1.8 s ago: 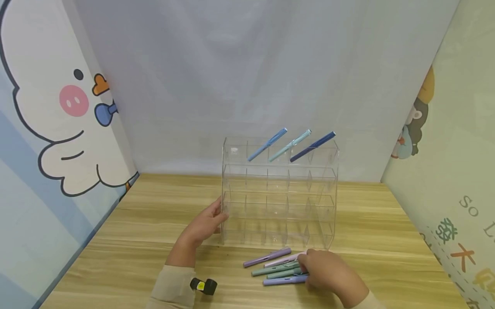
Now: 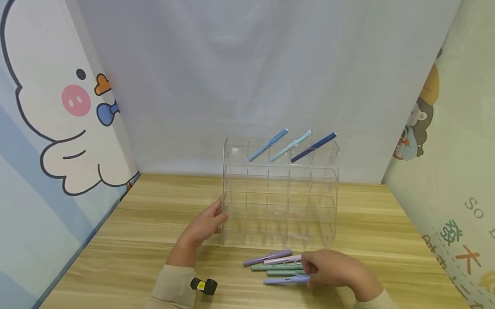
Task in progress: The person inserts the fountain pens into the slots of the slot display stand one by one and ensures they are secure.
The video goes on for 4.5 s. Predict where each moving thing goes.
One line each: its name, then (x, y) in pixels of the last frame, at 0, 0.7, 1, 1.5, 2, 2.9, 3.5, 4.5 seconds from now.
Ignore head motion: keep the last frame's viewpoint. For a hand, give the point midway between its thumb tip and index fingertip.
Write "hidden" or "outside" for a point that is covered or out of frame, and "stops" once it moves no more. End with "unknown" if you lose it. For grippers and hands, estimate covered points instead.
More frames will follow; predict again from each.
periwinkle blue fountain pen: (291, 280) (298, 255) (307, 236) (315, 218) (308, 193) (284, 156) (276, 166) (267, 173)
right hand: (301, 272) (292, 240) (303, 214) (316, 199) (310, 176) (290, 142) (281, 152) (275, 160)

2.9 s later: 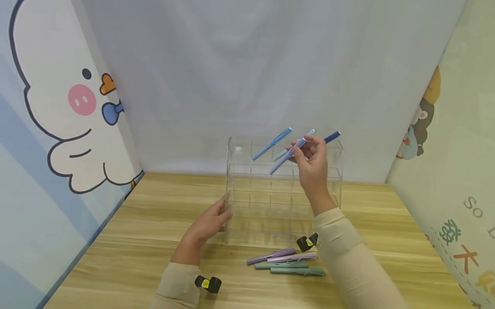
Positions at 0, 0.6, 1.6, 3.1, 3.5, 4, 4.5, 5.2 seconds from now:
periwinkle blue fountain pen: (288, 155) (280, 165) (271, 171) stops
right hand: (294, 142) (285, 151) (279, 159) (302, 166) (313, 192) (307, 226) (306, 259) (308, 265)

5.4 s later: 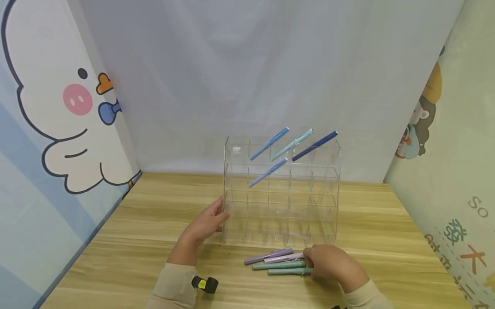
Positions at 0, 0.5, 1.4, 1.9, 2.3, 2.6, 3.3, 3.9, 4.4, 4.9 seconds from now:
sage green fountain pen: (295, 271) (296, 270) (296, 248) (313, 231) (315, 225) (313, 217) (310, 161) (306, 157) (295, 169) (291, 171)
right hand: (308, 266) (307, 264) (302, 239) (307, 218) (309, 204) (307, 193) (309, 141) (310, 142) (300, 153) (297, 156)

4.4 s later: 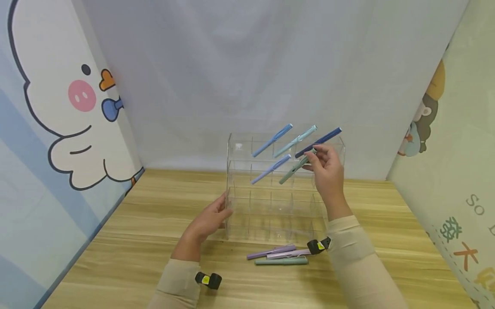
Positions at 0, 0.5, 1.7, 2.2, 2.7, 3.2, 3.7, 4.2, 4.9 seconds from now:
right hand: (304, 150) (300, 153) (303, 154) (330, 154) (341, 175) (322, 203) (306, 241) (303, 250) (303, 249)

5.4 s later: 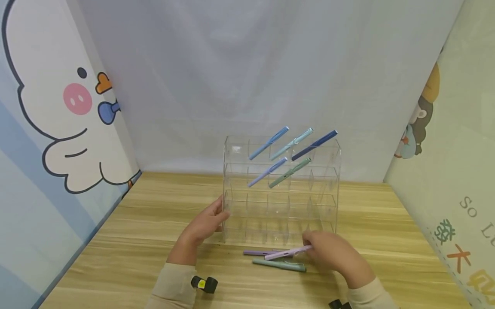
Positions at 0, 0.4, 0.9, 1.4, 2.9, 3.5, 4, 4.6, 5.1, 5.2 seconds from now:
pale pink fountain pen: (289, 252) (289, 242) (302, 232) (316, 215) (315, 169) (309, 173) (311, 174) stops
right hand: (300, 245) (295, 234) (306, 220) (314, 199) (318, 152) (315, 156) (318, 158) (322, 160) (343, 155) (343, 160)

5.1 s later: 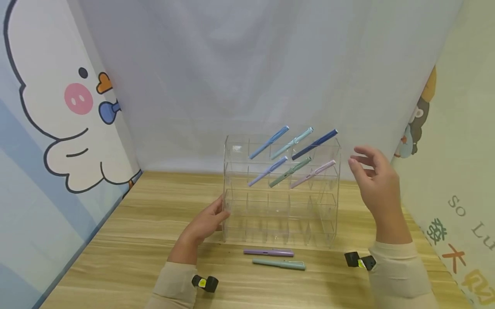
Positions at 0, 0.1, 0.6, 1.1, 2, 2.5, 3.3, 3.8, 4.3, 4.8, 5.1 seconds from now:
mint green fountain pen: (279, 264) (279, 264) (279, 264) (279, 264) (279, 264) (279, 263) (275, 251) (285, 236) (289, 229) (296, 193) (289, 184)
right hand: (343, 154) (343, 159) (317, 202) (294, 238) (293, 259) (293, 257) (283, 234) (291, 218) (297, 206) (302, 178) (297, 171)

